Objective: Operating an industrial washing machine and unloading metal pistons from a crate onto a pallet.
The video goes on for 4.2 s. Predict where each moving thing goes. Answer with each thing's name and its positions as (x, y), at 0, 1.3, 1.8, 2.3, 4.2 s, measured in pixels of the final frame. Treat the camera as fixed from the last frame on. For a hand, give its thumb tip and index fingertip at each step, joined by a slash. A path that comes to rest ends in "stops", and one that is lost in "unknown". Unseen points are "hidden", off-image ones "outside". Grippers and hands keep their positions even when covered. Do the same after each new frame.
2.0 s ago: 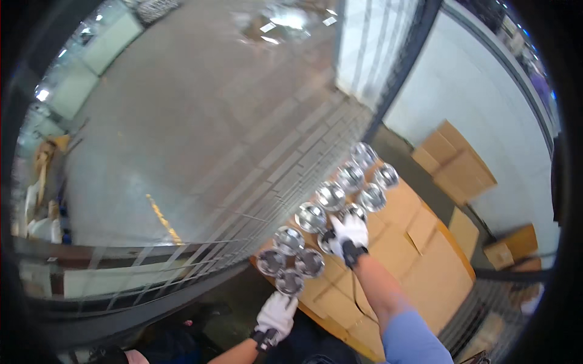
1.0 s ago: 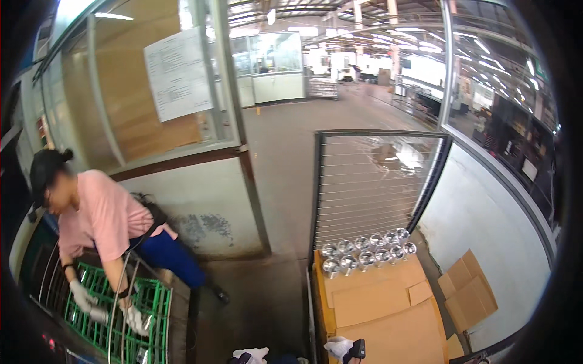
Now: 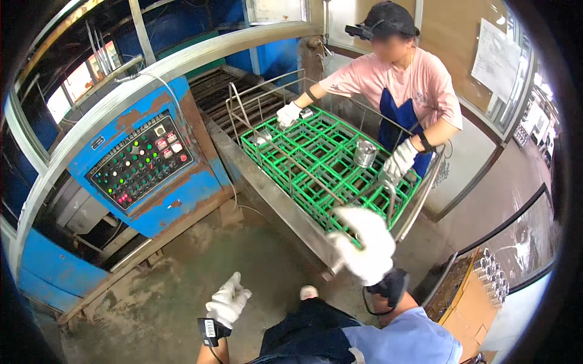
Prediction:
shiny metal piston: (261, 138) hidden hidden (299, 108) (449, 318)
shiny metal piston: (374, 227) (374, 227) (398, 293) (392, 238) (433, 332)
left hand: (246, 296)/(234, 278) (269, 153)/(271, 147) (307, 140)/(303, 149) (295, 104)/(298, 107) (442, 331)/(440, 326)
right hand: (338, 237)/(344, 213) (343, 146)/(366, 147) (394, 283)/(395, 295) (400, 240)/(400, 236) (426, 332)/(424, 332)

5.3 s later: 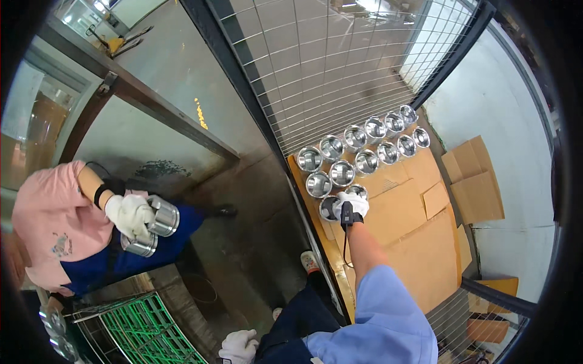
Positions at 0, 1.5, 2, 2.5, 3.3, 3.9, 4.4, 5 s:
right hand: (343, 203)/(344, 200) outside outside outside outside outside outside outside

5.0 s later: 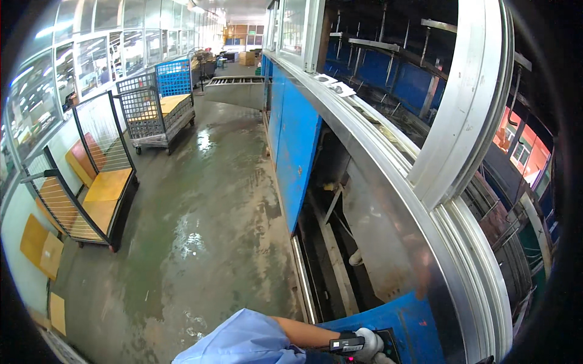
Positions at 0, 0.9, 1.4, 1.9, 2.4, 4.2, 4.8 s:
left hand: outside outside outside outside outside (383, 351)/(374, 345) (372, 348)/(369, 344)
right hand: outside/(379, 357) outside/(377, 359) outside/(376, 359) outside/(372, 359) outside/(374, 358) (371, 356)/(391, 354) (366, 354)/(375, 362)

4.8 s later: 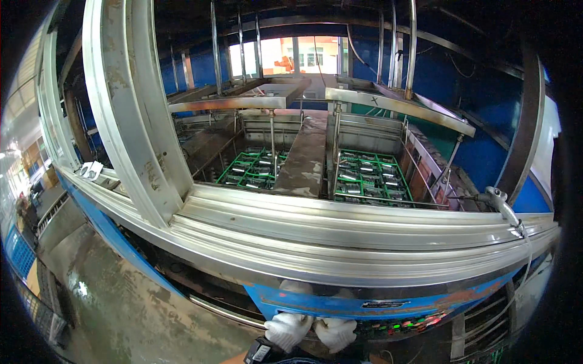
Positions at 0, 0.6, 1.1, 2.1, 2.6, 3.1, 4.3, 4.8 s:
left hand: (309, 317)/(303, 317) (311, 321)/(314, 311) (318, 311)/(316, 313) (314, 312)/(311, 313) (312, 310)/(316, 310) (315, 311)/(309, 315) (314, 316)/(316, 317) (314, 317)/(319, 317)
right hand: (318, 318)/(332, 314) (443, 346)/(430, 318) (444, 214)/(446, 207) (451, 209)/(451, 206) (445, 211)/(448, 205) (451, 215)/(453, 211) stops

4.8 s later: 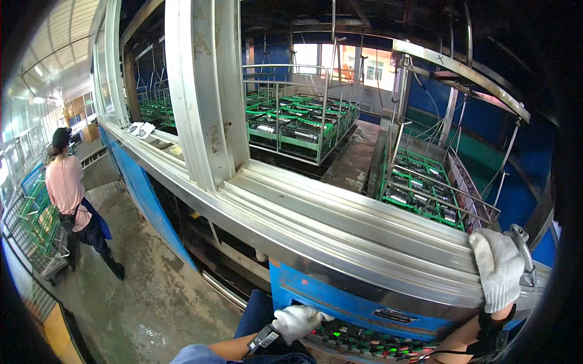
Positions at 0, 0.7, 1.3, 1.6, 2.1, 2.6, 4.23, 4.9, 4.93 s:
left hand: (322, 317)/(325, 319) (319, 316)/(320, 318) (324, 317)/(321, 322) (321, 317)/(322, 320) (323, 316)/(326, 319) (327, 314)/(333, 327) (330, 313)/(340, 326) (322, 320)/(320, 319) (321, 320)/(319, 319)

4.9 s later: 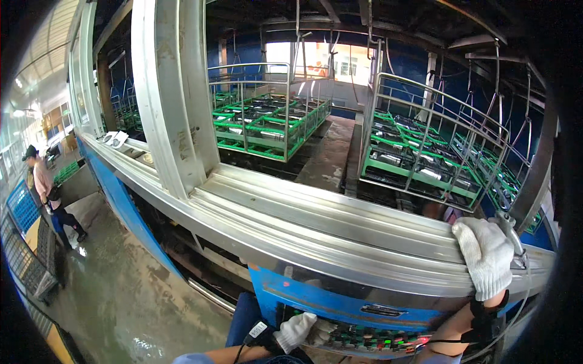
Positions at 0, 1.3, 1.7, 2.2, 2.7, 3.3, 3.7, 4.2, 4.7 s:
left hand: (311, 321)/(308, 319) (316, 322)/(321, 325) (313, 321)/(318, 323) (314, 323)/(319, 324) (313, 323)/(315, 319) (313, 318)/(324, 318) (320, 315)/(331, 318) (319, 323)/(328, 324) (321, 312)/(325, 317)

